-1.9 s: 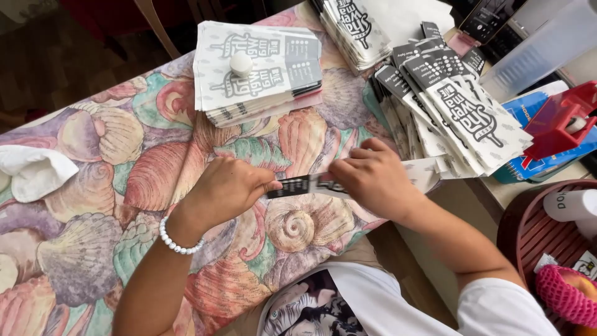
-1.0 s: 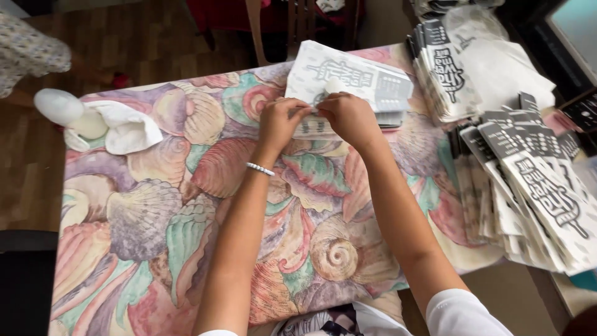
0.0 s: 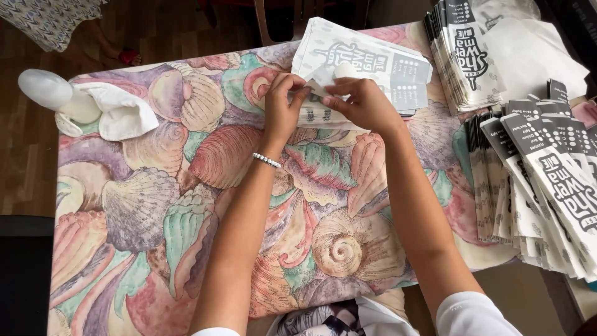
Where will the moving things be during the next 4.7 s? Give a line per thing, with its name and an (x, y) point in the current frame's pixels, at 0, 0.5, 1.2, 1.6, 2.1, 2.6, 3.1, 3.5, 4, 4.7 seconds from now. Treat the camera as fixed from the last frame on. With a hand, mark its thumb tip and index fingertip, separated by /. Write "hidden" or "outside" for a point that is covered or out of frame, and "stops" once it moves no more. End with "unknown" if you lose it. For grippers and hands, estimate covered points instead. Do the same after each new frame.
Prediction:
printed shawarma wrapper sheets: (362, 65) (361, 64) (361, 65) (359, 64) (364, 61) (364, 62) (353, 111) (328, 159) (310, 162) (312, 162)
small white-capped bottle: (345, 73) (345, 73) (345, 73) (345, 73) (344, 72) (338, 92) (337, 85) (336, 80) stops
left hand: (312, 86)/(306, 86) (312, 85)/(305, 82) (313, 93)/(307, 78) (306, 84)/(300, 72) (316, 94)/(314, 88) (324, 55)/(317, 46) (295, 149)/(303, 147) (281, 177)/(277, 175) (262, 170)/(258, 159) (259, 176)/(265, 174)
right hand: (324, 103)/(322, 91) (326, 83)/(330, 82) (322, 89)/(323, 87) (312, 98)/(317, 77) (333, 79)/(333, 65) (325, 103)/(338, 91) (460, 112)/(401, 117) (364, 156)/(370, 149) (354, 148)/(358, 144) (349, 158)/(357, 150)

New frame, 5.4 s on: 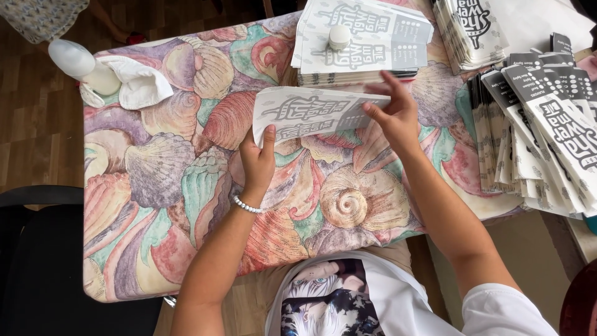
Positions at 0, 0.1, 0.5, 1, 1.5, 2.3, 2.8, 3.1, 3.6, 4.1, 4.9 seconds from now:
printed shawarma wrapper sheets: (319, 112) (314, 114) (309, 118) (328, 195) (330, 197) (329, 200) (327, 201) (338, 198) stops
left hand: (271, 125)/(274, 121) (271, 126)/(276, 121) (279, 139)/(273, 125) (278, 153)/(279, 145) (282, 160)/(283, 160) (282, 162)/(283, 164) (255, 162)/(258, 168) (289, 176)/(298, 161) (291, 182)/(299, 161) (290, 182)/(300, 162) (297, 179)/(316, 163)
right hand: (360, 106)/(382, 70) (359, 100)/(386, 67) (331, 94)/(331, 95) (324, 154)/(319, 150) (326, 157)/(323, 157) (329, 161)/(312, 162) (328, 160)/(308, 163) (325, 158)/(311, 163) (365, 151)/(360, 160) (366, 157)/(367, 163) (365, 161)/(346, 160)

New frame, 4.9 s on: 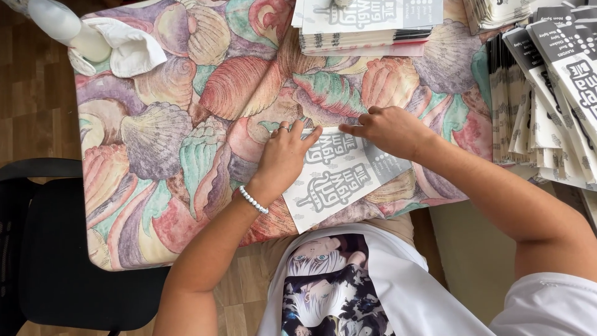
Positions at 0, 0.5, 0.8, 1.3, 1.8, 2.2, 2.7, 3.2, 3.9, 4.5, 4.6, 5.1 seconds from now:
printed shawarma wrapper sheets: (342, 170) (343, 167) (341, 171) (339, 170) (339, 169) (337, 167) (363, 98) (346, 119) (342, 146) (354, 143) (355, 146) (355, 151)
left hand: (298, 149)/(318, 131) (299, 147)/(317, 132) (295, 149)/(305, 131) (294, 148)/(306, 132) (294, 148)/(302, 132) (338, 148)/(334, 118) (328, 112)/(328, 104) (271, 158)/(288, 123) (283, 135)/(282, 130) (294, 163)/(301, 160) (296, 175)/(302, 173) (298, 181)/(300, 178)
right hand: (370, 130)/(350, 129) (420, 118)/(424, 122) (325, 141)/(323, 141) (374, 134)/(373, 132) (382, 134)/(382, 134) (391, 131)/(386, 128) (408, 141)/(433, 103) (394, 101)/(402, 94) (338, 104)/(340, 106) (326, 188)/(323, 179) (326, 190)/(323, 183) (329, 175)/(329, 175)

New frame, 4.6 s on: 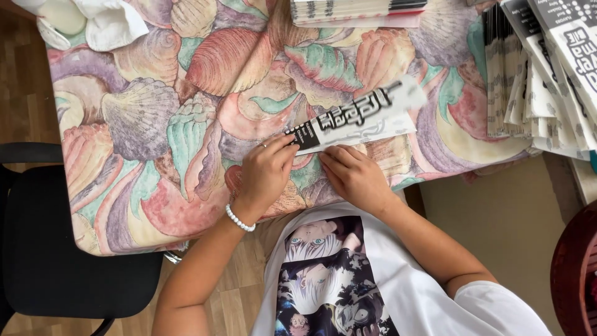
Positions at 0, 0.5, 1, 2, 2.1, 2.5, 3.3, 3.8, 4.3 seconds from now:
left hand: (292, 151)/(298, 149) (294, 157)/(296, 155) (286, 159)/(296, 156) (287, 158)/(299, 159) (288, 158)/(298, 161) (288, 159)/(306, 160) (290, 159)/(314, 152) (294, 157)/(313, 152) (300, 161)/(326, 151)
right hand: (323, 165)/(320, 158) (327, 150)/(326, 151) (345, 146)/(342, 149) (383, 141)/(379, 140) (387, 138)/(386, 138) (356, 148)/(353, 149) (385, 139)/(381, 136) (333, 122)/(326, 120) (389, 131)/(380, 123)

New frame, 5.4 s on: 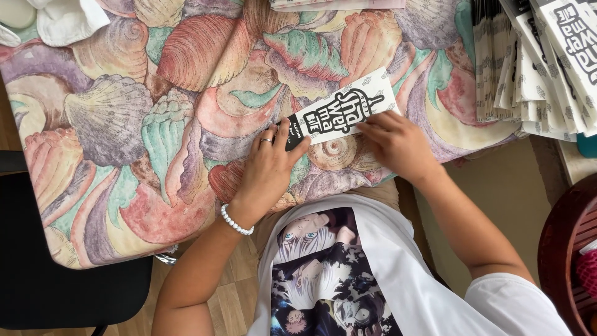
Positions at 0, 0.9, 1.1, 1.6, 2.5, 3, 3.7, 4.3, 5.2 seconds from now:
printed shawarma wrapper sheets: (331, 117) (334, 115) (332, 115) (336, 115) (350, 114) (325, 99) (462, 80) (582, 14) outside
left hand: (282, 156)/(304, 143) (291, 157)/(316, 139) (276, 152)/(294, 143) (282, 154)/(297, 143) (311, 116)/(318, 116) (255, 108)/(275, 106) (401, 72)/(385, 75) outside outside
right hand: (367, 131)/(357, 129) (359, 140)/(355, 139) (380, 137)/(375, 133) (380, 133)/(375, 130) (345, 126)/(356, 96) (468, 52)/(472, 53) (477, 84)/(488, 85) outside outside

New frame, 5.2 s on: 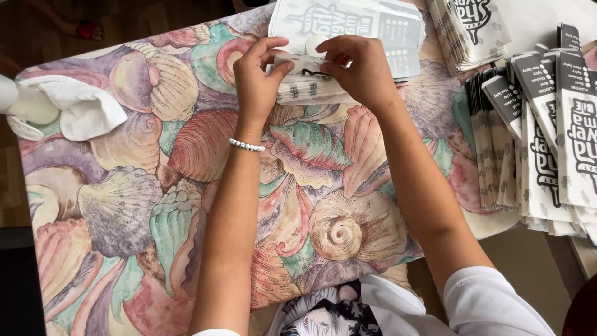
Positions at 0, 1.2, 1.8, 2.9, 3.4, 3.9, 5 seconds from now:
printed shawarma wrapper sheets: (347, 33) (349, 36) (348, 37) (347, 35) (346, 31) (334, 22) (297, 139)
small white-capped bottle: (316, 45) (316, 45) (316, 45) (316, 45) (315, 56) (314, 69) (316, 43)
left hand: (294, 64)/(286, 42) (294, 56)/(278, 41) (286, 57)/(279, 47) (293, 59)/(287, 55) (293, 53)/(282, 69) outside/(291, 18) (249, 162)/(229, 142)
right hand: (320, 66)/(318, 51) (321, 59)/(340, 55) (331, 55)/(335, 55) (332, 39)/(342, 37) (328, 49)/(309, 37) (308, 85)/(314, 68) (346, 122)/(348, 107)

